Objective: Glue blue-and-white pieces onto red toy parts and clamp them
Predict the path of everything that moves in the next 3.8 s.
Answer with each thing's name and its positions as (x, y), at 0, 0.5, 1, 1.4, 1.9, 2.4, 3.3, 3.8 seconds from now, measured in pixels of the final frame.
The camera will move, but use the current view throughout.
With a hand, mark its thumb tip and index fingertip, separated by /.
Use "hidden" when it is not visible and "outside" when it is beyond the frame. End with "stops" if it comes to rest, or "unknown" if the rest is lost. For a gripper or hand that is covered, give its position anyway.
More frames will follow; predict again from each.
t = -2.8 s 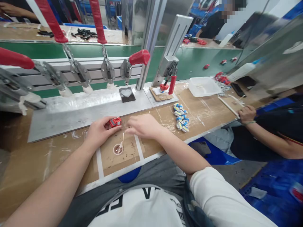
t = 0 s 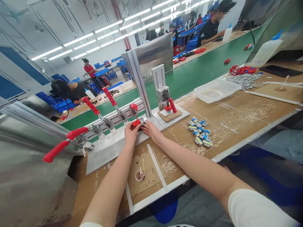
red toy part: (168, 108) (168, 108) (168, 108) (168, 108) (168, 108) (168, 108) (188, 104) (180, 76)
red-handled toggle clamp: (134, 108) (133, 109) (140, 123) (139, 121) stops
red-handled toggle press: (173, 105) (173, 105) (173, 105) (173, 105) (172, 107) (160, 67) (173, 105) (173, 105)
right hand: (146, 120)/(143, 120) (124, 100)/(126, 110) (137, 123)/(137, 122) (137, 128)/(135, 126) (174, 99)/(180, 100) (162, 70)/(162, 69) (182, 102)/(185, 101) (171, 99)/(175, 103)

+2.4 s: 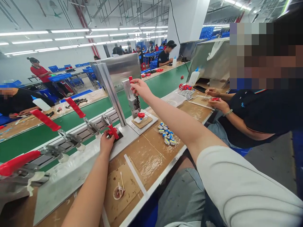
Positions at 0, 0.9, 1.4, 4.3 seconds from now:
red toy part: (141, 115) (156, 113) (149, 92) (149, 92)
red-handled toggle press: (132, 82) (145, 114) (145, 114) (136, 91)
left hand: (116, 133)/(112, 130) (118, 132)/(113, 130) (118, 132)/(113, 130) outside
right hand: (133, 85)/(134, 84) (152, 111)/(154, 110) (143, 109)/(147, 112) (108, 180)/(121, 171)

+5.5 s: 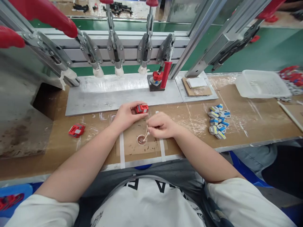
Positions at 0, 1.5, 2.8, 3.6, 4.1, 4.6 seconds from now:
red toy part: (142, 109) (143, 110) (139, 102) (139, 105) (136, 102) (136, 112)
blue-and-white piece: hidden hidden (216, 111) (151, 97) (155, 96) (146, 109)
glue swab: (146, 134) (149, 106) (142, 139) stops
left hand: (149, 115)/(147, 106) (149, 116)/(147, 107) (147, 107)/(142, 98) (146, 110)/(142, 101) (136, 98)/(140, 94) (140, 108)/(141, 117)
right hand: (147, 128)/(161, 129) (155, 100)/(156, 110) (214, 113)/(216, 113) (155, 93)/(147, 91) (159, 95)/(155, 92) (145, 114)/(141, 108)

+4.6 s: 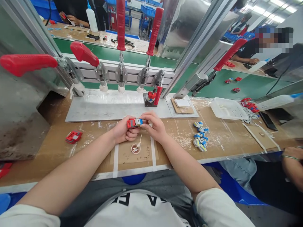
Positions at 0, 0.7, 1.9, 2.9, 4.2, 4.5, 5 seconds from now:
red toy part: (133, 123) (142, 117) (198, 102) (183, 96) (189, 100) stops
red toy part: (73, 137) (73, 137) (73, 137) (73, 137) hidden (71, 142) (118, 120)
red-handled toggle press: (230, 54) (230, 54) (230, 54) (227, 94) (199, 100) stops
left hand: (137, 119)/(137, 128) (142, 107)/(140, 119) (203, 109)/(205, 101) (188, 101)/(185, 97) (200, 119)/(190, 114) (80, 134)/(70, 130) (127, 124)/(122, 113)
right hand: (141, 125)/(138, 120) (140, 119)/(139, 114) (208, 103)/(192, 105) (228, 94)/(219, 88) (192, 109)/(190, 112) (153, 128)/(160, 134) (131, 143)/(140, 145)

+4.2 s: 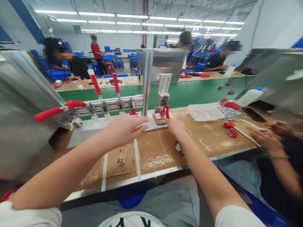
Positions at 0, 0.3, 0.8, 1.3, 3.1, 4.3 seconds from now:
red toy part: hidden (69, 162) (104, 139) (120, 138) (121, 137) (118, 133)
left hand: (144, 125)/(146, 123) (76, 153)/(70, 151) (110, 140)/(108, 133) (126, 142)/(124, 136) (125, 140)/(125, 132) (123, 136)/(122, 131)
right hand: (166, 119)/(169, 121) (133, 140)/(142, 145) (116, 156)/(125, 156) (118, 159)/(128, 158) (119, 153)/(129, 155) (152, 137)/(150, 134)

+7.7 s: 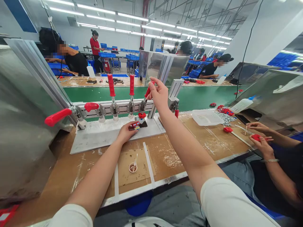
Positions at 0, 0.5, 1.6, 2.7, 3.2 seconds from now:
red toy part: (142, 115) (144, 118) (157, 142) stops
red toy part: (132, 127) (131, 123) (141, 117) stops
red-handled toggle clamp: (149, 90) (149, 92) (151, 99) (155, 116) (153, 117)
left hand: (139, 132)/(138, 123) (137, 125)/(135, 121) (143, 118)/(141, 113) (145, 119)/(144, 116) (145, 119)/(143, 115)
right hand: (150, 85)/(149, 83) (140, 118)/(146, 116) (150, 89)/(151, 99) (144, 115)/(146, 113) (144, 120)/(144, 120)

